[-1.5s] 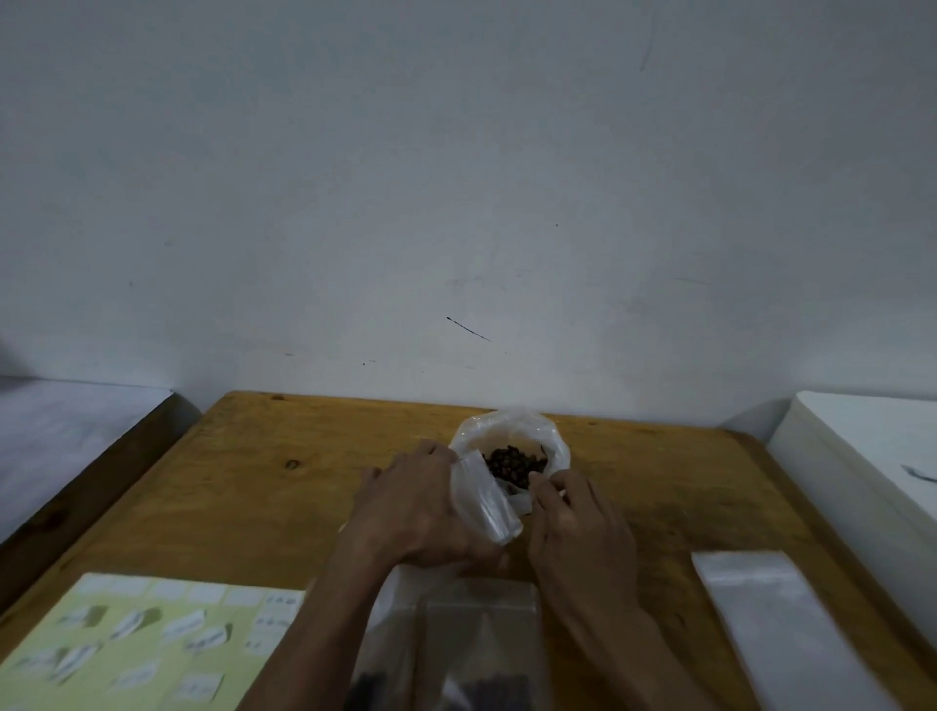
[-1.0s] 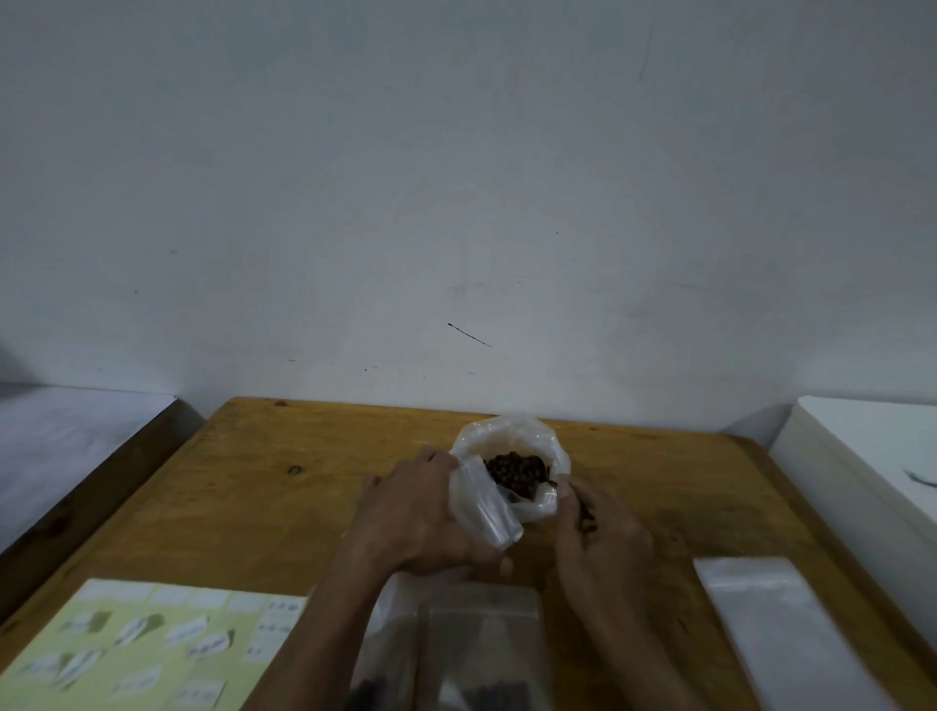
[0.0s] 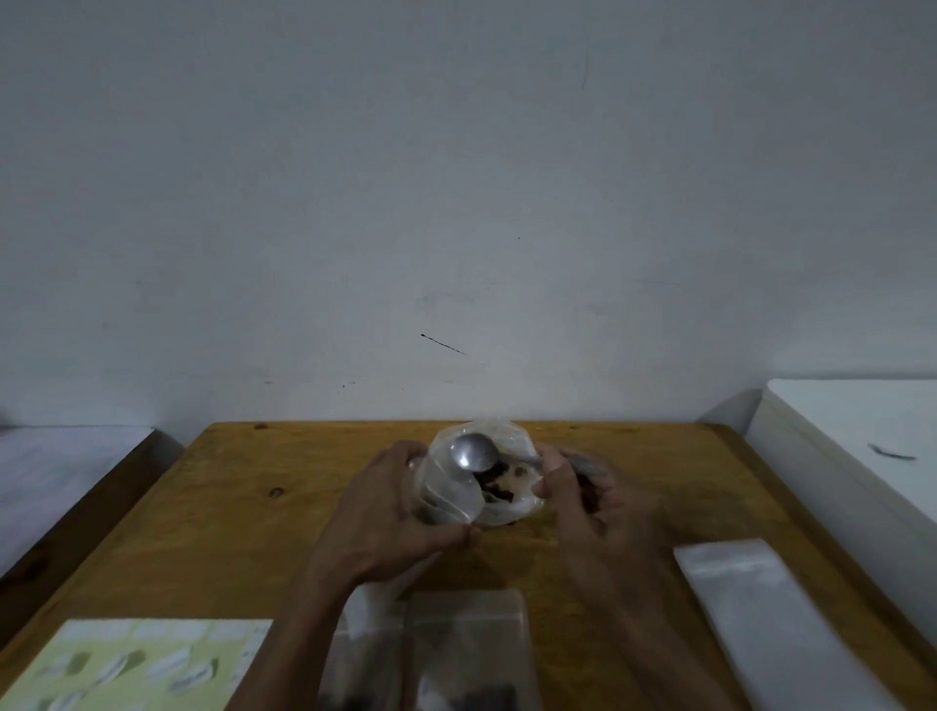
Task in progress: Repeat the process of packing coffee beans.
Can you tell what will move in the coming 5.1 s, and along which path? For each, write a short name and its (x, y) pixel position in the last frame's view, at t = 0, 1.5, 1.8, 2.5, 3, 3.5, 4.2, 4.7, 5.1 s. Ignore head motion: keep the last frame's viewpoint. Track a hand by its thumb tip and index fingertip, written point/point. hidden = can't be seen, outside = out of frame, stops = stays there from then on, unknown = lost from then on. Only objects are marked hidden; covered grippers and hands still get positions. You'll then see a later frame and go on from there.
metal spoon: (515, 460) (491, 429) (521, 470) (520, 485) (518, 496) (538, 459) (533, 444) (521, 490) (521, 490)
frosted zip pouch: (417, 528) (416, 515) (410, 518) (416, 520) (421, 521) (417, 520) (409, 516) (414, 507) (416, 490)
left hand: (478, 535)/(431, 440) (477, 512)/(415, 422) (472, 519)/(413, 427) (480, 531)/(422, 432) (483, 530)/(429, 433) (480, 531)/(424, 432) (471, 509)/(406, 423) (469, 510)/(394, 417) (453, 498)/(378, 422)
right hand: (555, 454)/(535, 466) (526, 420)/(512, 417) (530, 467)/(524, 451) (525, 490)/(519, 476) (521, 484)/(515, 488) (564, 449)/(554, 463) (550, 441)/(542, 429) (492, 465)/(501, 461) (462, 440)/(457, 451)

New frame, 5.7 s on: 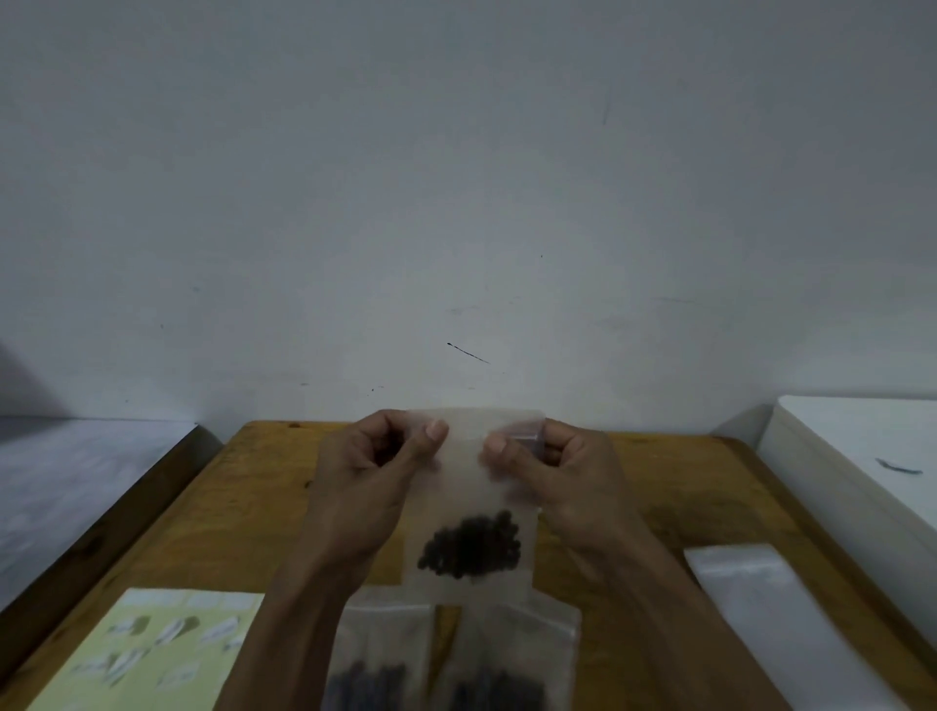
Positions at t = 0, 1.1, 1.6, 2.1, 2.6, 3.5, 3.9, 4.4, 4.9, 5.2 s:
frosted zip pouch: (471, 506) (351, 678) (348, 703) (379, 662) stops
frosted zip pouch: (783, 629) (783, 629) (783, 629) (783, 629) (736, 640) (555, 523) (454, 479) (461, 487) (461, 495) (436, 496)
left hand: (439, 429)/(441, 443) (352, 548)/(334, 570) (356, 580)/(316, 546) (545, 539)/(521, 523) (728, 583)/(692, 571) (563, 454)/(533, 443) (455, 434)/(461, 465) (450, 471)/(444, 501) (519, 511)/(471, 472) (505, 590)/(474, 425)
right hand: (487, 444)/(487, 441) (404, 559)/(421, 568) (384, 593)/(417, 542) (599, 526)/(611, 502) (747, 580)/(789, 574) (616, 461)/(617, 472) (467, 464)/(455, 453) (506, 451)/(511, 461) (488, 496)/(461, 457) (467, 536)/(464, 448)

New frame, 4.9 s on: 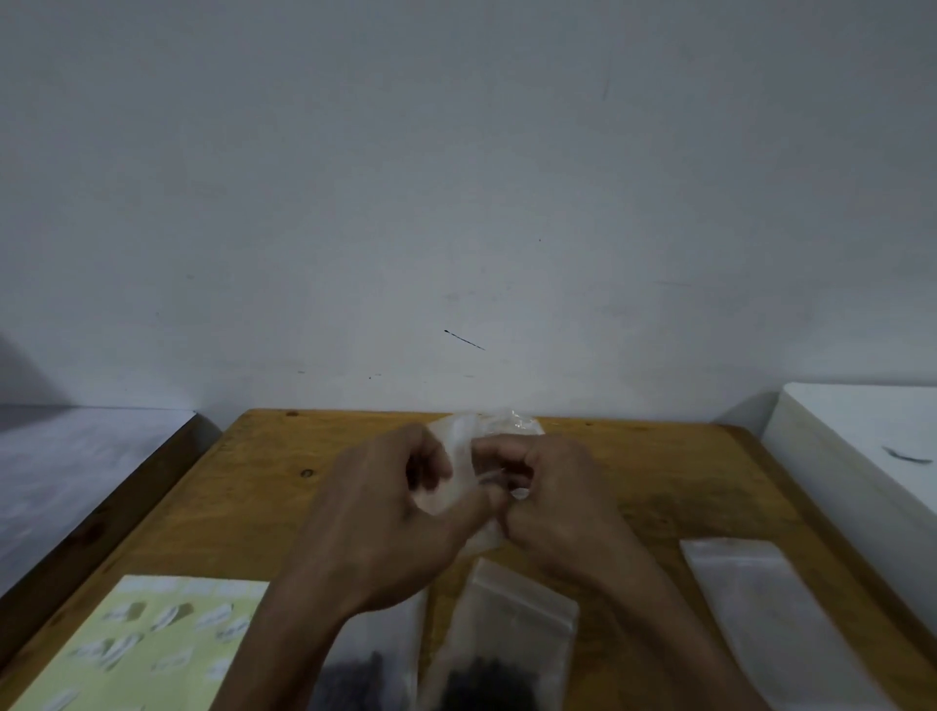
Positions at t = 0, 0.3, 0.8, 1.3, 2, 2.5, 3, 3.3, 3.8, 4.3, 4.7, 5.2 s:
metal spoon: (533, 476) (533, 476) (533, 476) (533, 465) (530, 475) (540, 466) (541, 474) (540, 467) (538, 471) (559, 490) (567, 486) (572, 447)
frosted zip pouch: (454, 484) (428, 484) (418, 468) (440, 501) (443, 507) (436, 509) (434, 518) (439, 520) (436, 521) (447, 506) (439, 504) (443, 515)
left hand: (506, 501)/(459, 461) (491, 581)/(463, 413) (471, 520)/(433, 423) (502, 521)/(461, 444) (504, 528)/(459, 445) (502, 531)/(452, 448) (502, 538)/(451, 460) (508, 539)/(455, 461) (507, 541)/(456, 459) (517, 511)/(469, 453) (509, 504)/(475, 459) (509, 527)/(461, 453)
right hand: (479, 485)/(451, 445) (455, 525)/(454, 436) (536, 447)/(547, 428) (547, 453)/(539, 449) (527, 545)/(521, 496) (553, 500)/(539, 465) (555, 503)/(538, 477) (549, 494)/(537, 473) (547, 481)/(542, 469) (577, 483)/(562, 482) (584, 483)/(574, 479) (607, 436)/(589, 438)

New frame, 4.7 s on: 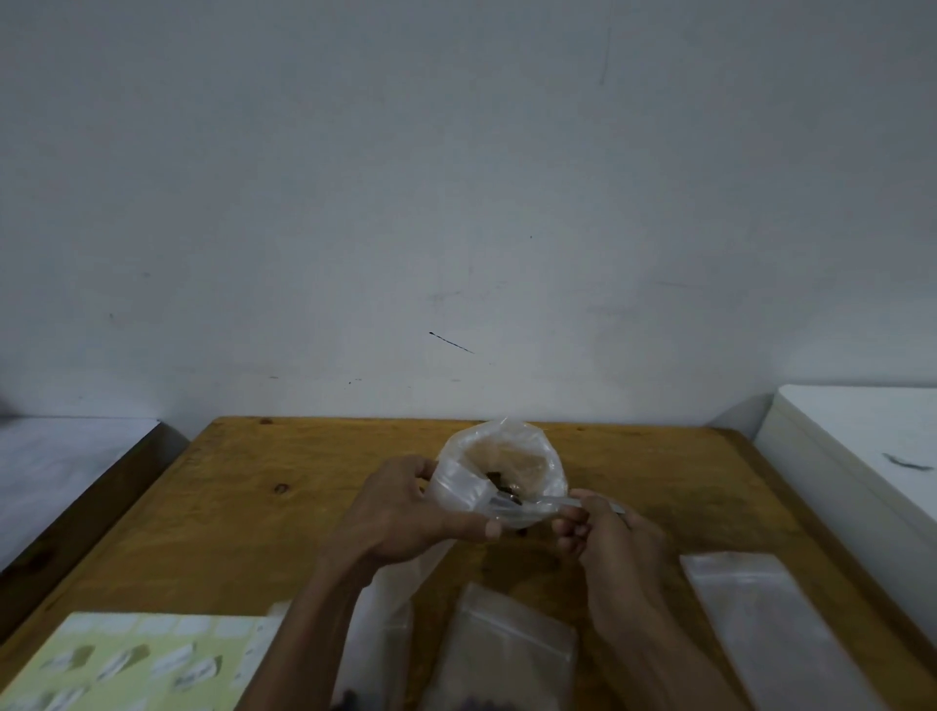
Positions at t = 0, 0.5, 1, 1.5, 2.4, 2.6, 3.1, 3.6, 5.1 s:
metal spoon: (561, 501) (569, 463) (554, 493) (549, 511) (552, 463) (548, 482) (547, 508) (564, 474) (548, 472)
left hand: (502, 529)/(463, 476) (501, 552)/(448, 467) (505, 554)/(449, 469) (508, 559)/(455, 468) (493, 553)/(439, 467) (494, 558)/(440, 470) (496, 559)/(457, 470) (484, 562)/(441, 474) (485, 524)/(437, 462)
right hand: (580, 498)/(569, 494) (606, 452)/(588, 454) (568, 495)/(556, 486) (560, 505)/(553, 501) (581, 460)/(561, 457) (567, 483)/(552, 472) (558, 500)/(548, 498) (594, 473)/(580, 466) (568, 480)/(546, 471)

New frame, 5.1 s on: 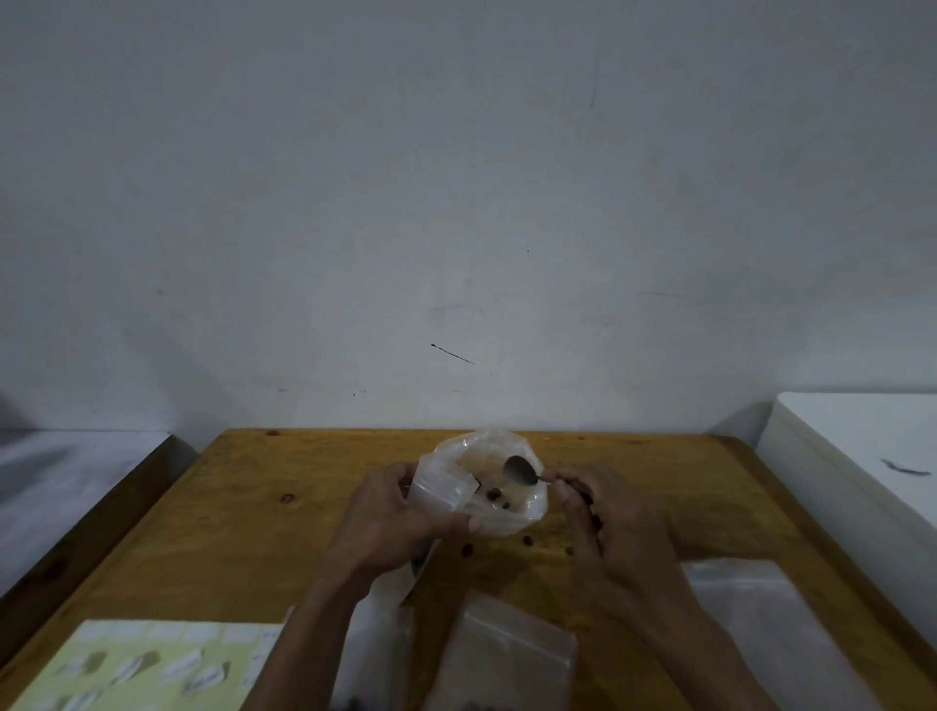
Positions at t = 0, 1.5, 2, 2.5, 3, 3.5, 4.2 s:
metal spoon: (545, 478) hidden hidden (515, 510) stops
frosted zip pouch: (416, 528) (460, 548) (470, 594) outside outside (488, 705) (488, 705)
frosted zip pouch: (782, 636) (782, 636) (782, 636) (782, 636) (782, 636) (782, 636) (756, 673)
left hand: (484, 530)/(439, 470) (440, 480)/(450, 479) (424, 493)/(441, 517) (479, 630)/(438, 536) (477, 670)/(440, 599) (506, 627)/(469, 558) (732, 617)/(681, 562)
right hand: (564, 486)/(544, 478) (463, 493)/(463, 487) (512, 493)/(499, 515) (540, 620)/(552, 601) (510, 658)/(537, 574) (534, 638)/(547, 580) (753, 612)/(785, 601)

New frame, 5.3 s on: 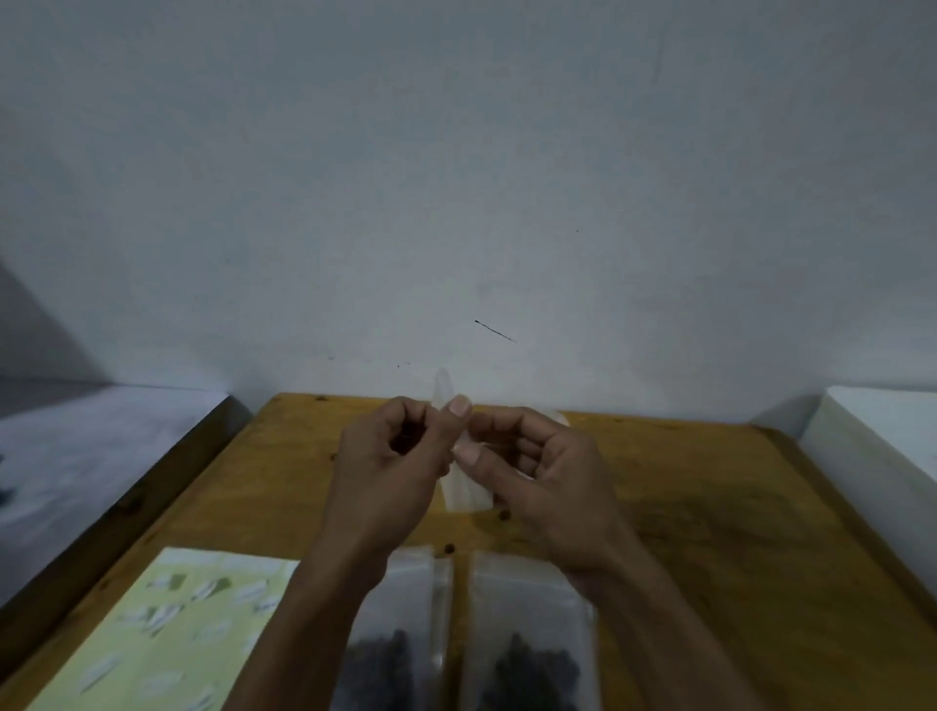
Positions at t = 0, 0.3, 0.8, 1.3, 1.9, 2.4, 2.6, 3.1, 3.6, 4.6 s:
metal spoon: (552, 481) (552, 481) (552, 481) (552, 481) (552, 481) (554, 470) (545, 467) (548, 489) (570, 469) (570, 501)
frosted zip pouch: (461, 452) (465, 466) (480, 472) (473, 465) (447, 475) (462, 492) (456, 497) (456, 502) (451, 508) (465, 503)
left hand: (460, 399)/(460, 434) (466, 416)/(473, 446) (479, 427)/(464, 459) (527, 549)/(497, 393) (495, 511)/(471, 421) (517, 519)/(501, 467) (511, 521)/(492, 462) (515, 525)/(480, 451) (510, 528)/(473, 452) (517, 532)/(484, 454)
right hand: (462, 453)/(464, 424) (475, 444)/(468, 431) (516, 446)/(492, 436) (496, 488)/(502, 406) (578, 484)/(616, 458) (564, 461)/(572, 443) (554, 463)/(553, 441) (550, 510)/(539, 487) (581, 483)/(582, 457) (605, 493)/(580, 503)

